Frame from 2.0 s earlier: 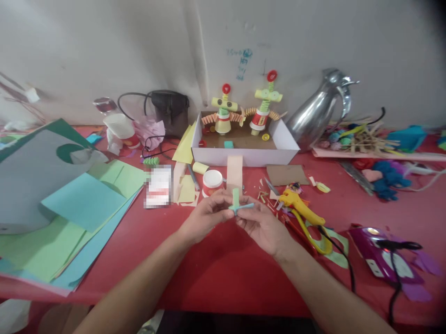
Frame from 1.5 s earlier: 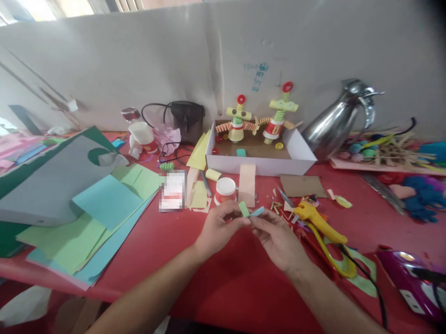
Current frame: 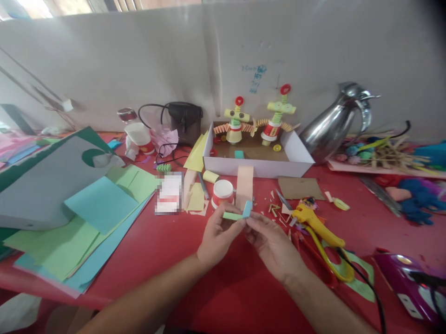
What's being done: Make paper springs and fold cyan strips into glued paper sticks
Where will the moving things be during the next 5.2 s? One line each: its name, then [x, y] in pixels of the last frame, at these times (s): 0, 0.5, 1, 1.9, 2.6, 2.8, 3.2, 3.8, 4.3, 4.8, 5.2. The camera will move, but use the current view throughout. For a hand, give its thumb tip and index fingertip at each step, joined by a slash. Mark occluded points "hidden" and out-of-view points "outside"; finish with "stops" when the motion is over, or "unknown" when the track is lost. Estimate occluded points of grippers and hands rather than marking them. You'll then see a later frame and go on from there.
left hand: [246, 220]/[242, 218] [249, 224]/[247, 216] [247, 220]/[245, 215] [241, 216]/[240, 217] [246, 219]/[254, 216] [247, 220]/[248, 214] [246, 222]/[245, 219] [250, 227]/[253, 216] [251, 227]/[252, 224] [250, 229]/[257, 220] [248, 228]/[256, 222]
right hand: [249, 219]/[248, 214] [251, 215]/[249, 218] [249, 217]/[250, 218] [244, 224]/[245, 215] [248, 222]/[247, 215] [249, 220]/[250, 210] [247, 222]/[248, 208] [251, 220]/[246, 227] [250, 225]/[245, 225] stops

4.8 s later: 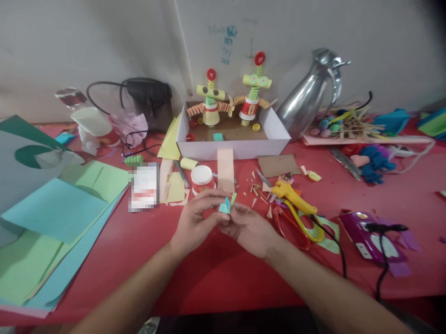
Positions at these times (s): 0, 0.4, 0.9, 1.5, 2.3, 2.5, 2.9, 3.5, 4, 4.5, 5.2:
left hand: [228, 214]/[234, 204] [226, 213]/[233, 207] [229, 212]/[228, 207] [216, 199]/[225, 198] [223, 200]/[224, 210] [223, 200]/[228, 205] [219, 197]/[225, 194] [228, 204]/[231, 193] [227, 202]/[228, 202] [220, 196]/[228, 201] [227, 206]/[225, 200]

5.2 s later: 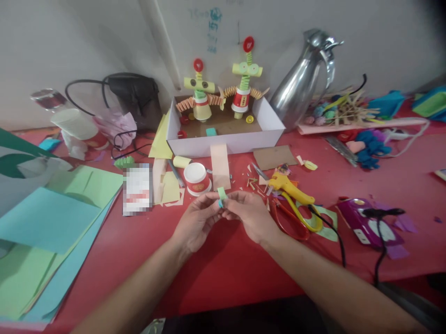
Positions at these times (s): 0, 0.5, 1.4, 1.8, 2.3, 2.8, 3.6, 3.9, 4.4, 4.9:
green and cyan paper spring: [222, 199] [223, 200] [221, 200] [218, 197] [216, 199] [216, 198] [222, 203] [221, 206] [220, 208] [214, 197]
right hand: [218, 201]/[224, 202] [220, 205]/[224, 201] [223, 204]/[224, 211] [220, 200]/[218, 201] [220, 205]/[216, 197] [220, 205]/[218, 197] [223, 206]/[218, 200] [224, 211]/[222, 203] [223, 214]/[223, 205] [218, 206]/[216, 195]

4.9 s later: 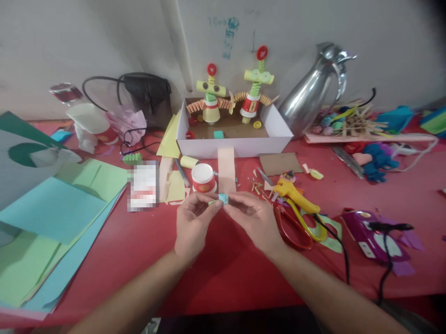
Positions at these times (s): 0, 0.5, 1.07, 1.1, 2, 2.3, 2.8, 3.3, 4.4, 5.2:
green and cyan paper spring: [222, 199] [231, 196] [228, 202] [228, 202] [226, 206] [224, 207] [221, 207] [226, 200] [226, 206] [226, 199]
left hand: [221, 202]/[214, 204] [221, 197]/[225, 199] [224, 202]/[227, 201] [223, 203]/[227, 202] [225, 212]/[226, 207] [224, 214]/[223, 208] [224, 213]/[225, 203] [228, 211]/[227, 193] [229, 211]/[234, 200] [229, 207]/[235, 195]
right hand: [225, 207]/[223, 196] [232, 198]/[232, 196] [231, 206]/[231, 206] [230, 206]/[230, 207] [228, 215]/[226, 210] [226, 216]/[223, 209] [224, 219]/[222, 207] [232, 202]/[230, 199] [228, 210]/[226, 209] [234, 203]/[235, 199]

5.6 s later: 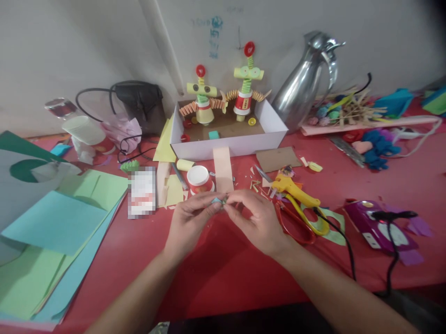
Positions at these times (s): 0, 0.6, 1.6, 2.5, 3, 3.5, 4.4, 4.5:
green and cyan paper spring: [220, 201] [222, 203] [221, 205] [220, 202] [217, 196] [219, 198] [212, 196] [211, 197]
left hand: [220, 205]/[224, 197] [224, 208]/[226, 198] [220, 211]/[210, 198] [223, 216]/[215, 199] [220, 204]/[207, 189] [223, 206]/[207, 191] [216, 204]/[198, 192] [214, 203]/[196, 192]
right hand: [229, 207]/[226, 208] [229, 203]/[231, 206] [225, 220]/[222, 202] [229, 217]/[220, 213] [220, 205]/[216, 199] [262, 191]/[261, 181] [291, 221]/[289, 202] [292, 223]/[289, 205]

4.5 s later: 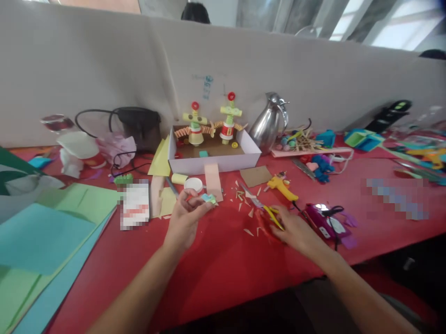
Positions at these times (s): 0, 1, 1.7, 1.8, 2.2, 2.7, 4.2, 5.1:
scissors with red and yellow handles: [261, 209] [247, 227] [246, 226] [246, 226] [246, 226] [249, 227] [260, 200] [262, 198]
left hand: [211, 202]/[195, 196] [205, 201]/[193, 196] [205, 200]/[192, 197] [205, 201]/[193, 197] [206, 201]/[193, 198] [207, 201]/[193, 198] [208, 203]/[195, 195] [217, 206]/[213, 202]
right hand: [270, 224]/[267, 210] [253, 240]/[249, 215] [253, 238]/[251, 215] [253, 239]/[250, 215] [254, 240]/[251, 216] [255, 238]/[252, 214] [256, 205]/[254, 197] [218, 203]/[215, 197]

